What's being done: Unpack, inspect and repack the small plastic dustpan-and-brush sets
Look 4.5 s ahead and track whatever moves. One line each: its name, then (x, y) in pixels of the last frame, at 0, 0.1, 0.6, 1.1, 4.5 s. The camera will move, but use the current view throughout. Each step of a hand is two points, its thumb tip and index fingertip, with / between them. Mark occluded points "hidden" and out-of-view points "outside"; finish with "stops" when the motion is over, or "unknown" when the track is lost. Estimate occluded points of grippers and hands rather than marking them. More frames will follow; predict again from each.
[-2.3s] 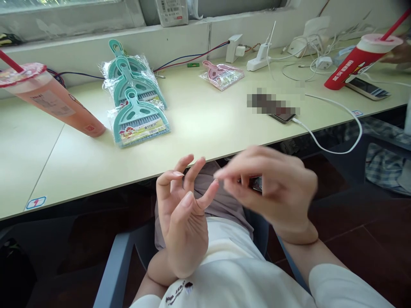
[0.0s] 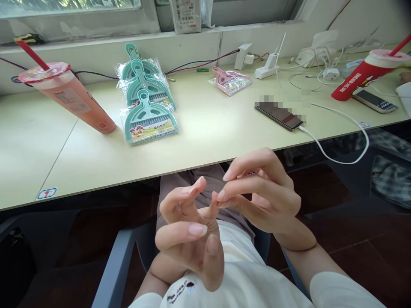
left hand: (222, 227)/(207, 245) (223, 224)/(207, 240) (221, 226)/(206, 243) (225, 238)/(206, 224) (197, 236)/(190, 222)
right hand: (223, 194)/(219, 202) (219, 195)/(215, 200) (219, 203)/(234, 217) (223, 207)/(237, 215) (233, 210)/(222, 220)

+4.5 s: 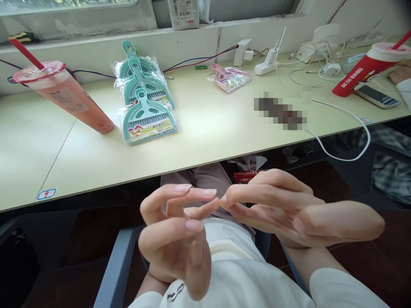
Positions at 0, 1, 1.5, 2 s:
left hand: (194, 236)/(187, 221) (191, 217)/(191, 205) unknown
right hand: (231, 209)/(220, 219) (248, 204)/(222, 210) (231, 205)/(213, 204) (232, 209)/(220, 207)

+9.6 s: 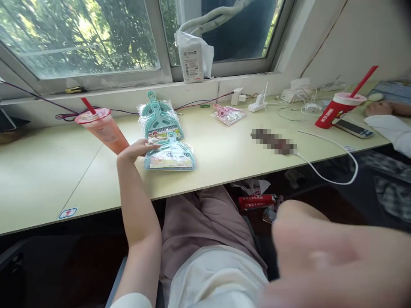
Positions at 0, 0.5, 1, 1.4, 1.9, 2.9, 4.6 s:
teal plastic dustpan: (171, 154) (190, 140) (174, 128) (177, 127) (185, 128) (201, 121) (174, 123)
small teal brush: (171, 151) (189, 136) (170, 125) (175, 126) (186, 127) (200, 119) (176, 122)
colorful paper label: (169, 162) (189, 150) (180, 135) (188, 130) (199, 128) (213, 120) (214, 132)
clear plastic bag: (170, 157) (187, 144) (172, 131) (176, 129) (181, 130) (161, 130) (192, 154)
left hand: (163, 148)/(159, 147) (180, 136)/(178, 132) (166, 128)/(155, 125) (168, 128)/(159, 125) (166, 124)/(170, 130) (140, 131)/(140, 130) (165, 129)/(166, 128)

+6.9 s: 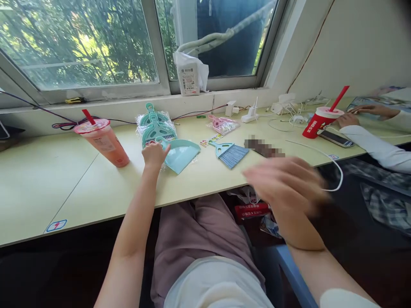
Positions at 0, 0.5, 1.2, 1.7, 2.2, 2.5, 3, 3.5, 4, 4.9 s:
teal plastic dustpan: (179, 155) (174, 146) (182, 147) (180, 146) (185, 143) (169, 135) (167, 134) (171, 135) (176, 136) (175, 131)
small teal brush: (227, 152) (226, 153) (184, 147) (181, 143) (184, 141) (168, 134) (168, 133) (170, 133) (173, 134) (173, 130)
colorful paper label: (209, 141) (209, 141) (209, 141) (209, 141) (209, 141) (209, 141) (203, 142) (181, 127) (181, 142) (181, 137)
left hand: (169, 145)/(160, 150) (156, 140)/(157, 140) (166, 137)/(171, 138) (174, 141)/(175, 135) (175, 139)/(170, 147) (156, 133)/(158, 135) (161, 137)/(161, 136) (171, 138)/(169, 139) (177, 146)/(171, 140) (176, 144)/(170, 137)
right hand: (227, 168)/(218, 163) (230, 145)/(221, 144) (191, 139)/(195, 138) (175, 133)/(174, 129) (178, 122)/(180, 122) (202, 132)/(204, 131) (202, 144)/(201, 135) (182, 135)/(185, 124) (179, 143)/(181, 135) (186, 138)/(184, 139)

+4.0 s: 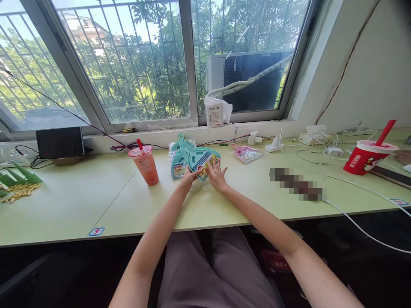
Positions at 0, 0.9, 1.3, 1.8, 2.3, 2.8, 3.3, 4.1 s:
teal plastic dustpan: (202, 160) (202, 156) (208, 157) (217, 151) (216, 153) (213, 156) (214, 155) (210, 156)
small teal brush: (200, 158) (200, 155) (207, 154) (216, 148) (214, 151) (211, 154) (212, 153) (209, 154)
colorful paper label: (209, 167) (209, 163) (216, 161) (223, 156) (221, 158) (218, 160) stops
clear plastic bag: (202, 183) (202, 183) (202, 183) (206, 182) (203, 183) (190, 173) (189, 158) (185, 161)
left hand: (203, 170)/(197, 164) (202, 168)/(197, 160) (201, 163)/(199, 159) (194, 171)/(192, 164) (188, 167)/(190, 169) (182, 160)/(182, 160) (191, 161)/(194, 162) (178, 167)/(175, 157)
right hand: (205, 167)/(206, 160) (211, 162)/(209, 163) (214, 161)/(214, 162) (225, 159)/(224, 159) (223, 160)/(222, 160) (220, 161)/(219, 162) stops

